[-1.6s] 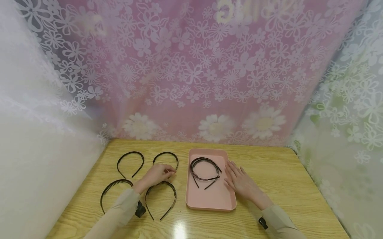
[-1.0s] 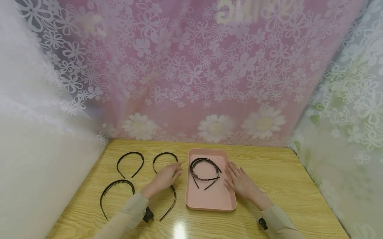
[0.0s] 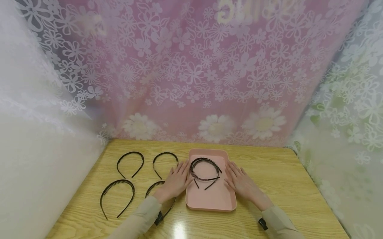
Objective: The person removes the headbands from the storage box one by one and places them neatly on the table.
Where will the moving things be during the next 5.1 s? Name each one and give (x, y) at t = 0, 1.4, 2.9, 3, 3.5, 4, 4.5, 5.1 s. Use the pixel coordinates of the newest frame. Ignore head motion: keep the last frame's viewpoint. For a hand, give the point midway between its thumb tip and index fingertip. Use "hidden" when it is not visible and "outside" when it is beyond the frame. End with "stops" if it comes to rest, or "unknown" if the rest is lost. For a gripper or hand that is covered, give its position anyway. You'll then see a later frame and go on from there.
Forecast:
right hand: (229, 172) (228, 170) (214, 158) (213, 159) (212, 161) (212, 163) (213, 161) (216, 157)

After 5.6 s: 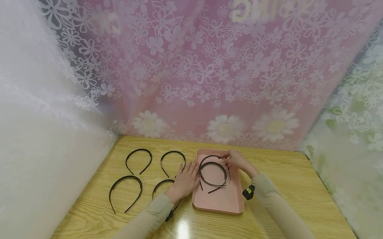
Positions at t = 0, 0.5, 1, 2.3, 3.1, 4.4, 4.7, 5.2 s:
thin black toothed headband: (215, 169) (216, 169) (218, 162) (234, 155) (258, 155) (256, 172) stops
right hand: (224, 159) (226, 158) (231, 152) (251, 148) (276, 151) (272, 169) stops

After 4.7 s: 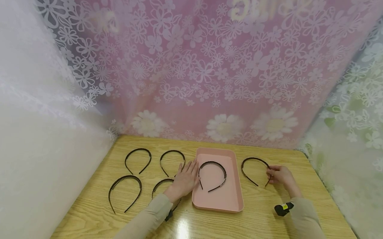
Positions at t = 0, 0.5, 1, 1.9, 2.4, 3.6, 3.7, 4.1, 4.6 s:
right hand: (273, 168) (272, 169) (272, 169) (269, 161) (257, 154) (229, 161) (228, 162) (228, 167) (226, 170)

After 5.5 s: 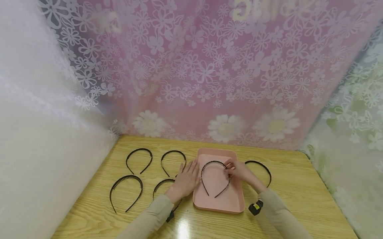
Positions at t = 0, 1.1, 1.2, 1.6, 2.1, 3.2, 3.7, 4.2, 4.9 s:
black toothed headband: (216, 177) (219, 175) (220, 174) (222, 170) (228, 167) (255, 163) (266, 166) (281, 167) (296, 172)
right hand: (228, 168) (233, 163) (233, 162) (236, 158) (242, 156) (269, 154) (281, 157) (296, 158) (311, 163)

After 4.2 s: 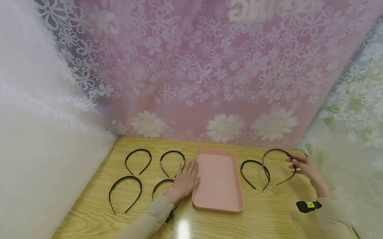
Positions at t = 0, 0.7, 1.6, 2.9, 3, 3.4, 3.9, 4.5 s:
black toothed headband: (279, 166) (294, 171) (299, 181) (292, 179) stops
right hand: (294, 157) (309, 162) (316, 172) (305, 169) unknown

